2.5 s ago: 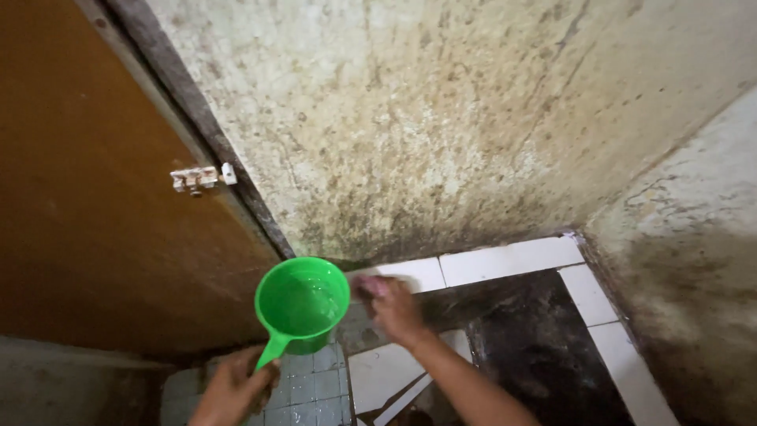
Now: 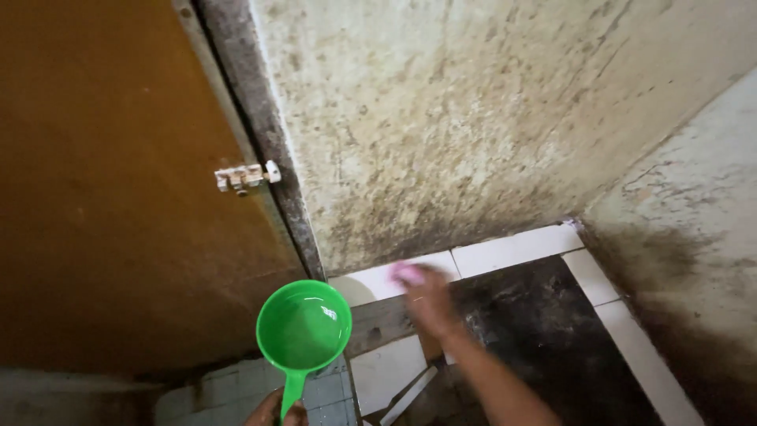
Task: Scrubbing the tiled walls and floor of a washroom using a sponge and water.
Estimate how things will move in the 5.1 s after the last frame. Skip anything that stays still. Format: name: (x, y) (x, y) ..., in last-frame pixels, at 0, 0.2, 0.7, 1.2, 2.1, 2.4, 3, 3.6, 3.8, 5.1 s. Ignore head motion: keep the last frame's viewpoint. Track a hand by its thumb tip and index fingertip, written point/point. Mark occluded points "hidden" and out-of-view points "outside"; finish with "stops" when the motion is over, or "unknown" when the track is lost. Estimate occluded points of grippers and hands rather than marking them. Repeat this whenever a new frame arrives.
green plastic water dipper: hidden (342, 314) (419, 293) (436, 292) (348, 317) (320, 323) (326, 308) (373, 303) (413, 295) (567, 247)
pink sponge: (408, 275) (456, 261) (441, 270) (475, 250) (405, 274) (430, 262) (398, 270) (398, 273) (473, 252) (572, 225)
right hand: (399, 282)/(394, 278) (440, 265)/(436, 264) (447, 282)/(433, 263) (478, 268)/(461, 251) (413, 289)/(399, 276) (432, 277)/(416, 264) (393, 279)/(390, 263) (406, 291)/(397, 272) (465, 266)/(453, 254) (562, 245)/(558, 235)

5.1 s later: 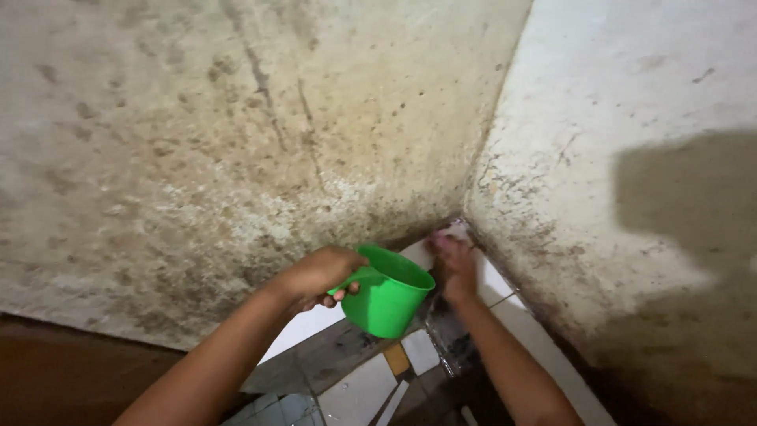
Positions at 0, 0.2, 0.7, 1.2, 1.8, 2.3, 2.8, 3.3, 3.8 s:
green plastic water dipper: (387, 291) (408, 279) (455, 254) (500, 269) (486, 313) (496, 301) (571, 369) outside outside
pink sponge: (440, 241) (453, 235) (491, 250) (512, 293) (551, 365) outside outside outside outside
left hand: (365, 260)/(364, 272) (400, 240)/(395, 255) (473, 221)/(459, 237) (510, 261)/(484, 263) (523, 290)/(506, 287) (560, 336)/(546, 323) outside outside outside
right hand: (433, 265)/(430, 254) (441, 257)/(442, 237) (463, 273)/(474, 254) (504, 310)/(508, 294) (541, 386)/(543, 364) outside outside outside outside

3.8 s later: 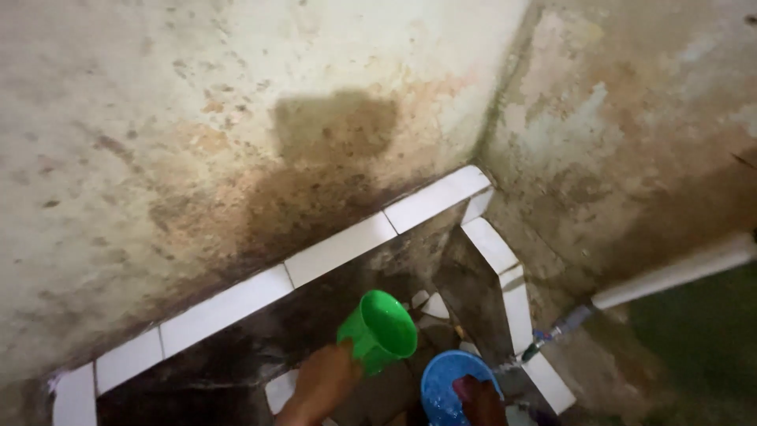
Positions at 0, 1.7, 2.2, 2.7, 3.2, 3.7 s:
green plastic water dipper: (378, 331) hidden hidden (378, 294) (377, 241) (404, 199)
pink sponge: (464, 387) hidden hidden (419, 275) (401, 209) hidden

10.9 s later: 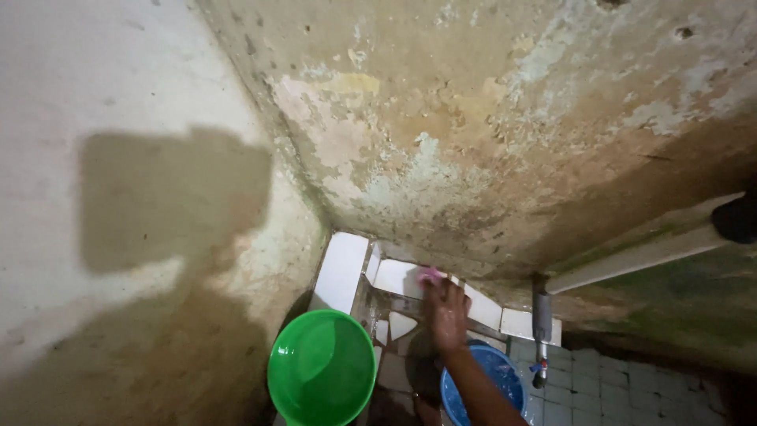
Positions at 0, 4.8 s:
pink sponge: (431, 277) (465, 295)
right hand: (430, 304)/(426, 277) (456, 312)/(464, 288)

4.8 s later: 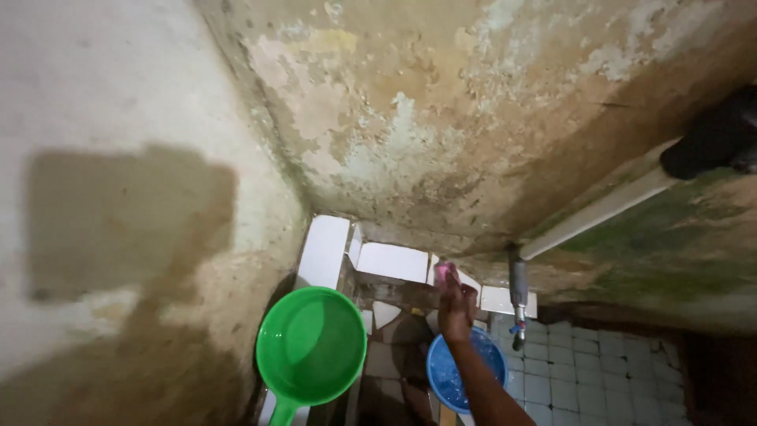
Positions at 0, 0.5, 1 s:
pink sponge: (445, 273) (443, 277) (462, 287)
right hand: (437, 291)/(443, 266) (442, 300)/(450, 278) (459, 301)/(458, 281)

